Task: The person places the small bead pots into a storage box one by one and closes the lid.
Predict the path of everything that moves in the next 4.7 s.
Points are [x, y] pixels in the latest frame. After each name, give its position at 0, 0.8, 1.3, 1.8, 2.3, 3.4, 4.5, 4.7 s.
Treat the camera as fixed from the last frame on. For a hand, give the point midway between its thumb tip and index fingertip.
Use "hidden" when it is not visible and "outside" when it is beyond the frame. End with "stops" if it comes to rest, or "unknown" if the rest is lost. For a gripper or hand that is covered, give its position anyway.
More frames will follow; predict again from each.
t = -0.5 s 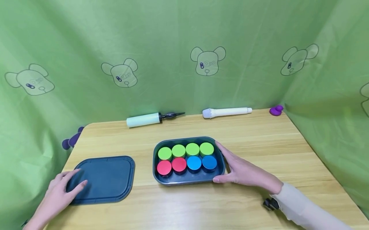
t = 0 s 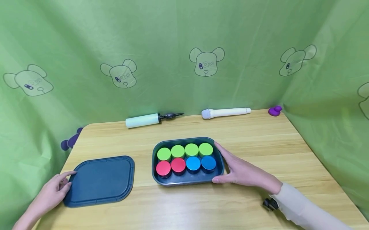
dark blue storage box lid: [100, 181] [96, 180] [98, 180] [97, 176] [102, 171] [140, 155] [172, 152] [176, 150]
left hand: [85, 176] [81, 174] [79, 174] [77, 173] [83, 169] [117, 153] [146, 150] [150, 150]

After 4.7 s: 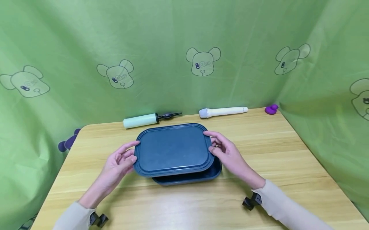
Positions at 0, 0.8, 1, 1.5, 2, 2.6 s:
dark blue storage box lid: [174, 149] [178, 136] [178, 135] [182, 150] [184, 157] hidden
left hand: [148, 149] [151, 142] [151, 141] [157, 146] [165, 154] unknown
right hand: [215, 140] [226, 135] [226, 136] [224, 140] [220, 146] unknown

